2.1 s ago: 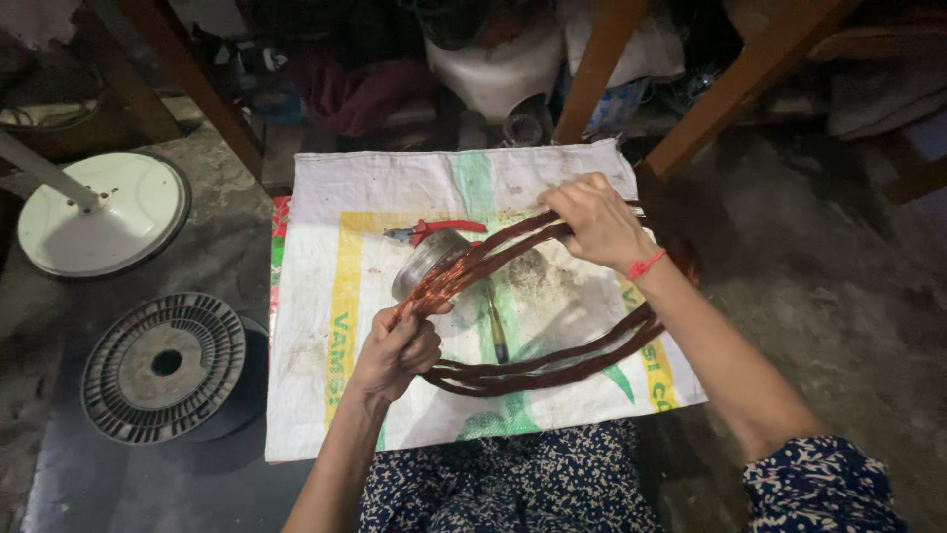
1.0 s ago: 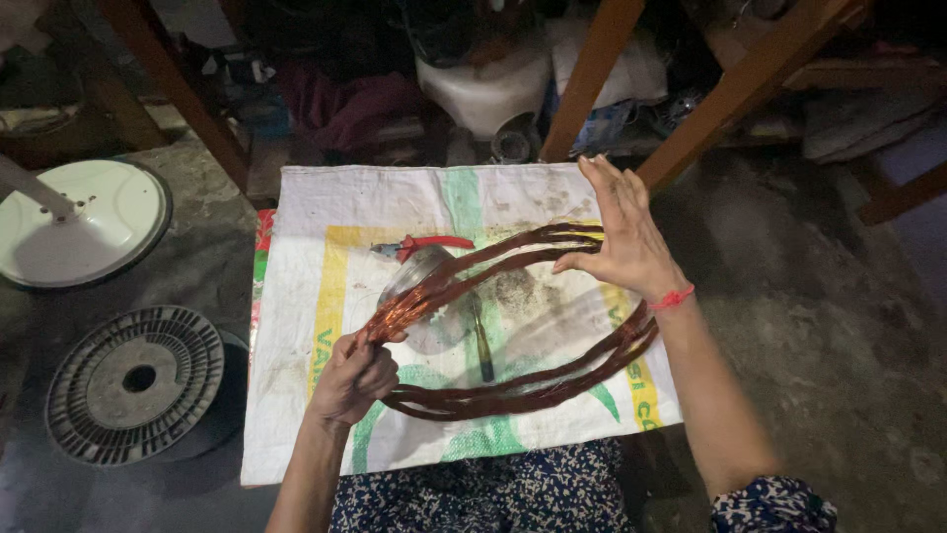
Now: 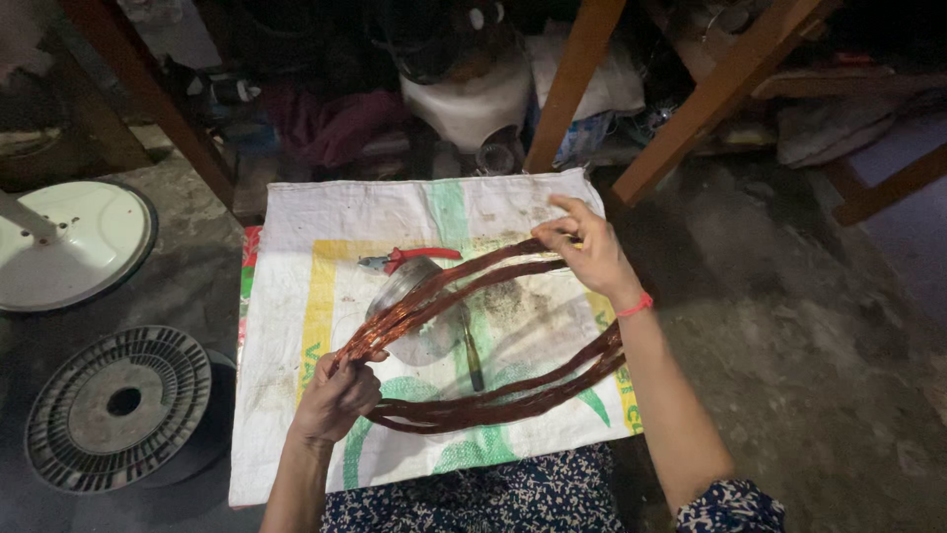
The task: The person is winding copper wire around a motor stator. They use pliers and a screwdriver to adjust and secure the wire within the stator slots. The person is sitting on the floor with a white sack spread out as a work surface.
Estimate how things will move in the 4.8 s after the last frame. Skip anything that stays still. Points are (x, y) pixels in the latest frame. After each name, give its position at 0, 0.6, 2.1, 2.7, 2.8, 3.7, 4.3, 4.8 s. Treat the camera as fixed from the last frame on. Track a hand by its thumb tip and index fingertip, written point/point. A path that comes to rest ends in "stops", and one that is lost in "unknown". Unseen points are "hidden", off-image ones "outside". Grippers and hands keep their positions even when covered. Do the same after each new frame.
copper wire coil: (488, 332) (488, 331) (500, 328) (479, 334) (478, 326) (498, 298) (507, 301) (500, 308)
left hand: (347, 362)/(381, 356) (344, 362)/(379, 354) (343, 339)/(378, 328) (342, 318)/(350, 308) (356, 300)/(362, 294) (403, 237)/(415, 228) (411, 252)/(422, 246) (412, 311)/(394, 284)
right hand: (539, 241)/(547, 201) (540, 211)/(536, 162) (600, 286)/(604, 254) (588, 292)/(590, 271) (585, 296)/(587, 271) (446, 402)/(465, 344) (453, 374)/(449, 353) (447, 378)/(444, 366)

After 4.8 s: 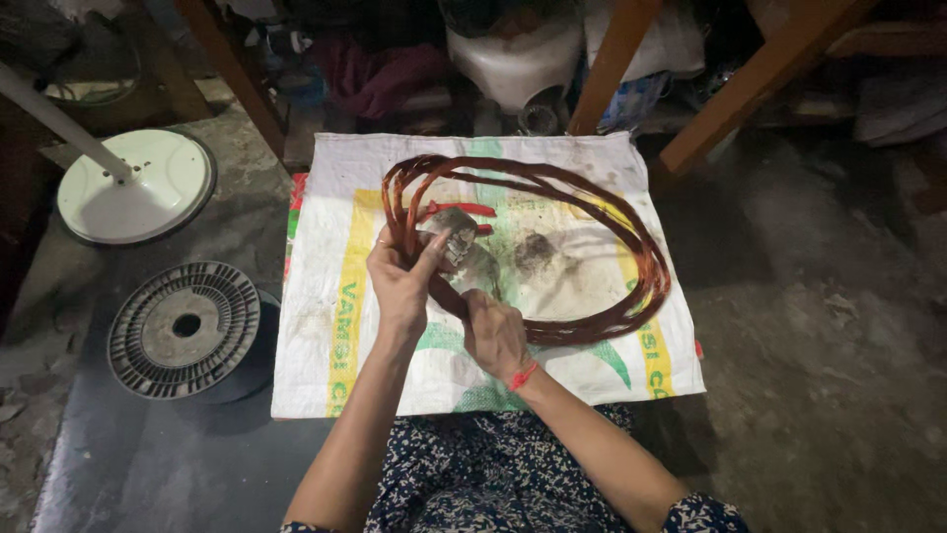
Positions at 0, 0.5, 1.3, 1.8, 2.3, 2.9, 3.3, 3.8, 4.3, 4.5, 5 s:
copper wire coil: (525, 249) (524, 251) (527, 242) (540, 213) (541, 213) (543, 219) (539, 218) (542, 228) (551, 206) (533, 200) (545, 192)
left hand: (441, 239)/(427, 214) (408, 223)/(431, 227) (421, 225)/(443, 245) (424, 178)/(445, 202) (414, 175)/(438, 195) (425, 184)/(447, 205) (420, 184)/(442, 203) (428, 189)/(454, 181) (464, 218)/(489, 234) (431, 192)/(458, 208) (439, 174)/(463, 198)
right hand: (469, 313)/(468, 300) (446, 322)/(462, 292) (463, 303)/(463, 292) (514, 301)/(511, 282) (497, 312)/(515, 280) (502, 297)/(506, 279) (489, 309)/(507, 294) (501, 291)/(518, 295) (506, 276)/(508, 261) (497, 291)/(514, 263) (500, 288)/(513, 286)

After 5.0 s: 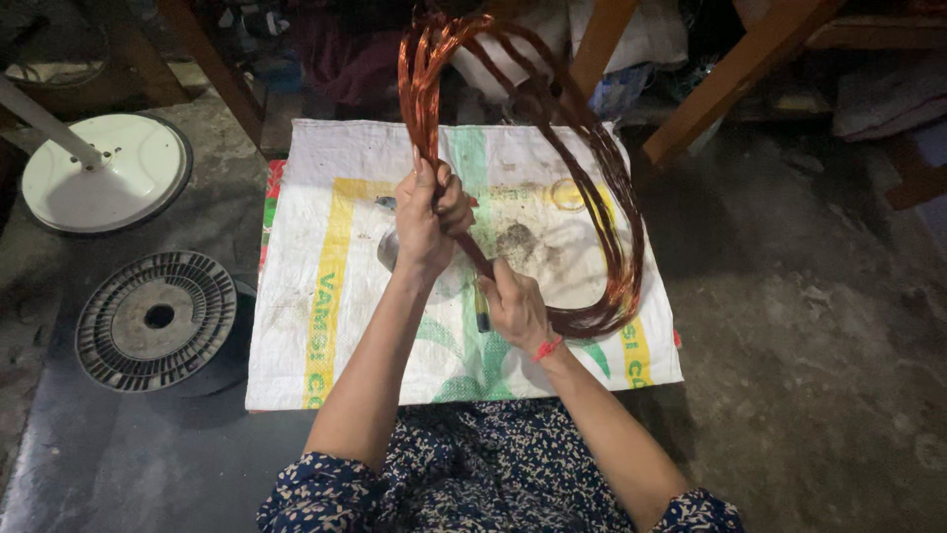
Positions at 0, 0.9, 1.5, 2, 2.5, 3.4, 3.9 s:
copper wire coil: (525, 178) (539, 160) (539, 166) (529, 185) (544, 169) (550, 159) (552, 211)
left hand: (414, 158)/(441, 183) (455, 196)/(494, 206) (451, 162)/(471, 198) (456, 165)/(475, 195) (473, 222)/(503, 239) (464, 177)/(481, 212) (478, 178)/(482, 213)
right hand: (480, 277)/(494, 274) (494, 265)/(494, 252) (508, 301)/(510, 291) (500, 296)/(511, 295) (509, 295)/(518, 282) (478, 328)/(506, 284) (570, 261)/(625, 242)

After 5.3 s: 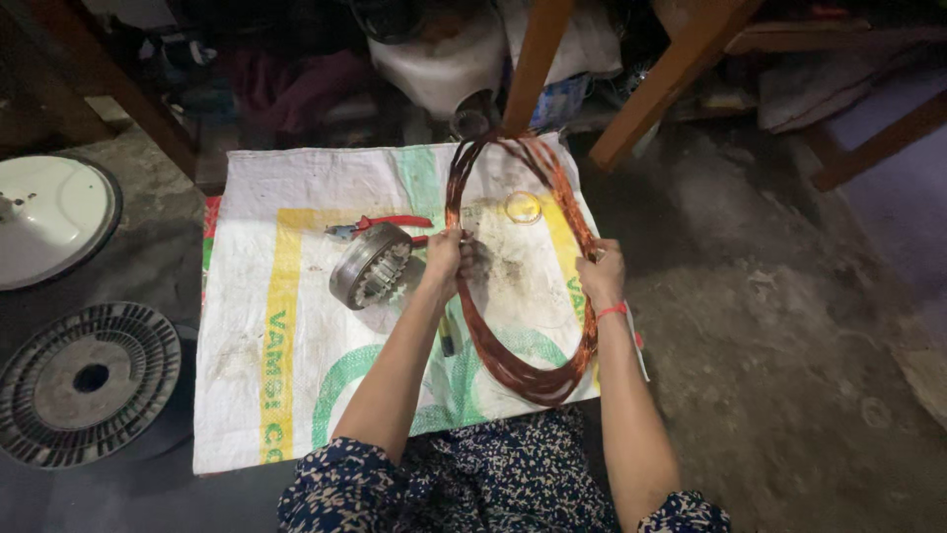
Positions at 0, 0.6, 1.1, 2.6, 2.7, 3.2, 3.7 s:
dark-handled screwdriver: (445, 332) hidden hidden (402, 299) (399, 294) (395, 286) (391, 285)
left hand: (457, 224)/(468, 237) (478, 235)/(445, 237) (313, 289)/(300, 272) (312, 268)/(342, 284) (312, 269)/(342, 285) (304, 267)/(338, 284) (299, 261)/(335, 262)
right hand: (577, 258)/(592, 242) (563, 254)/(584, 235) (410, 333)/(421, 315) (408, 314)/(409, 297) (406, 315)/(408, 294) (410, 303)/(403, 288) (410, 302)/(402, 284)

